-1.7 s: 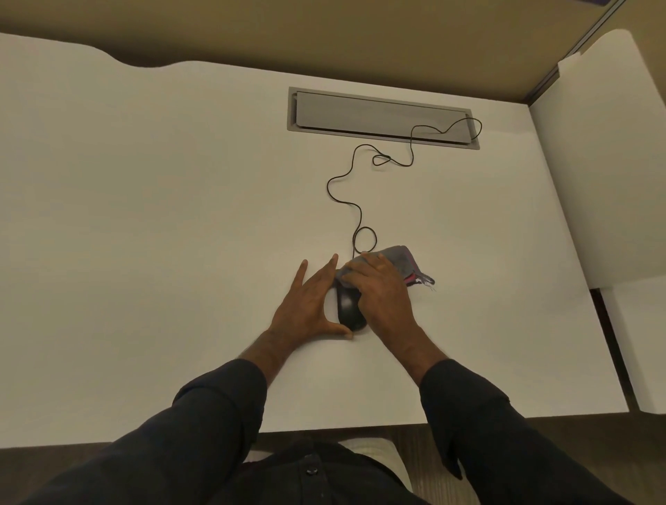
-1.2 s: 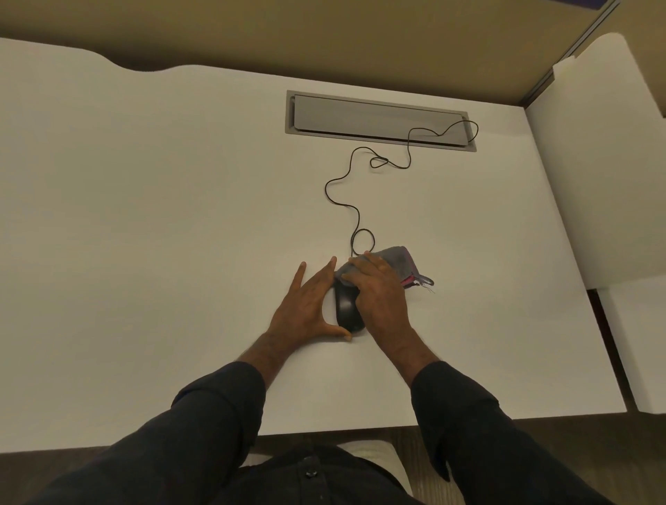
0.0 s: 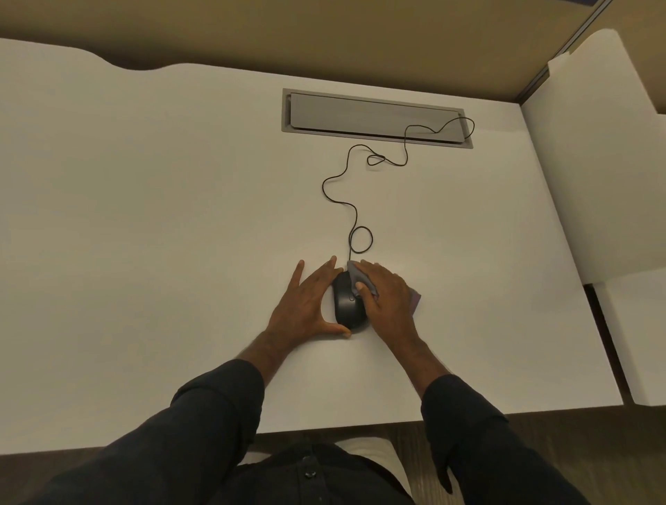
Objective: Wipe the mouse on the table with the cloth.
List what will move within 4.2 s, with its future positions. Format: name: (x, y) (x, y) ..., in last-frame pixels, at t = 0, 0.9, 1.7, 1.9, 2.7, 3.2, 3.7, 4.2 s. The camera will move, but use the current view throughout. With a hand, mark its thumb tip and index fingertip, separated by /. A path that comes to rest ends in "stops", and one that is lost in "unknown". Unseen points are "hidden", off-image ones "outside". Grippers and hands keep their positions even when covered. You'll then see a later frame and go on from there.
grey cloth with pink trim: (387, 292) (386, 303) (391, 321) (385, 296) (393, 314) (381, 304) (391, 289) (389, 319)
right hand: (360, 286)/(363, 265) (363, 309)/(359, 283) (370, 329)/(359, 303) (360, 302)/(354, 276) (370, 320)/(361, 295) (349, 320)/(349, 289) (363, 295)/(359, 272) (365, 325)/(358, 302)

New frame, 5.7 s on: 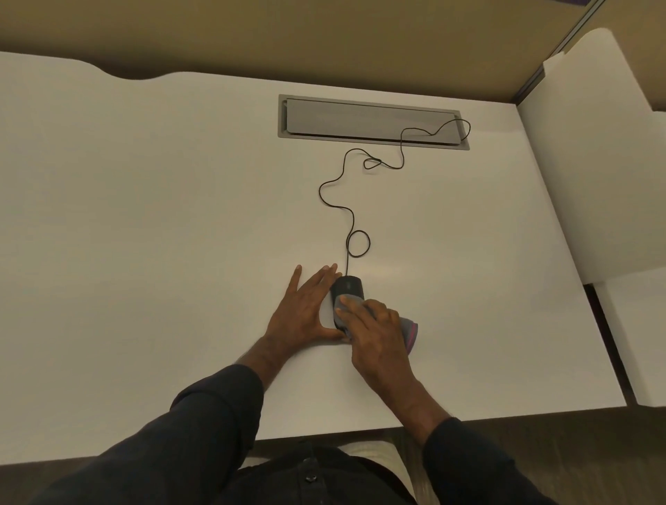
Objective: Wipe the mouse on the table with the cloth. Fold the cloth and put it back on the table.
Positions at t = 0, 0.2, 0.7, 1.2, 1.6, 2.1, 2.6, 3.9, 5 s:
grey cloth with pink trim: (379, 323) (376, 313) (383, 339) (402, 343) (398, 304) (394, 292) (394, 290) (443, 241) (525, 160)
left hand: (355, 334)/(335, 270) (355, 335)/(336, 270) (352, 334)/(336, 270) (352, 338)/(336, 269) (353, 338)/(335, 270) (352, 338)/(335, 268) (352, 341)/(335, 265) (419, 202)/(417, 204) (518, 146)/(510, 122)
right hand: (349, 337)/(346, 309) (343, 331)/(345, 298) (359, 360)/(346, 333) (380, 346)/(375, 324) (377, 297)/(369, 281) (371, 283)/(363, 270) (376, 281)/(365, 268) (463, 201)/(441, 207) (570, 102)/(559, 104)

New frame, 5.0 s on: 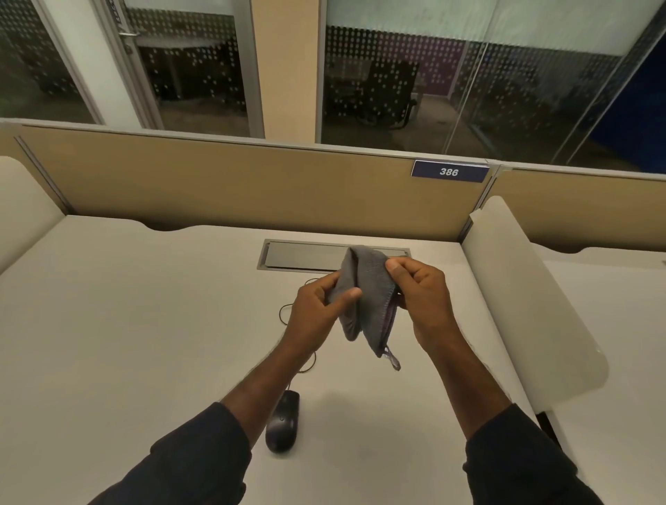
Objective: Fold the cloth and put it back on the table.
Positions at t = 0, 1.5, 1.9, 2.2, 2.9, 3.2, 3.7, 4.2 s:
grey cloth with pink trim: (367, 297) (345, 281) (338, 305) (346, 309) (388, 302) (409, 302) (435, 302) (433, 303)
left hand: (359, 288)/(357, 272) (323, 246)/(329, 247) (308, 290)/(310, 279) (303, 305)/(317, 307) (339, 287)/(341, 279) (365, 279)/(366, 277) (403, 283)/(400, 281) (406, 283)/(397, 286)
right hand: (388, 261)/(378, 263) (430, 335)/(404, 333) (373, 303)/(367, 302) (361, 281)/(362, 270) (433, 285)/(431, 282) (453, 285)/(449, 288) (468, 291)/(469, 291) (461, 289)/(462, 294)

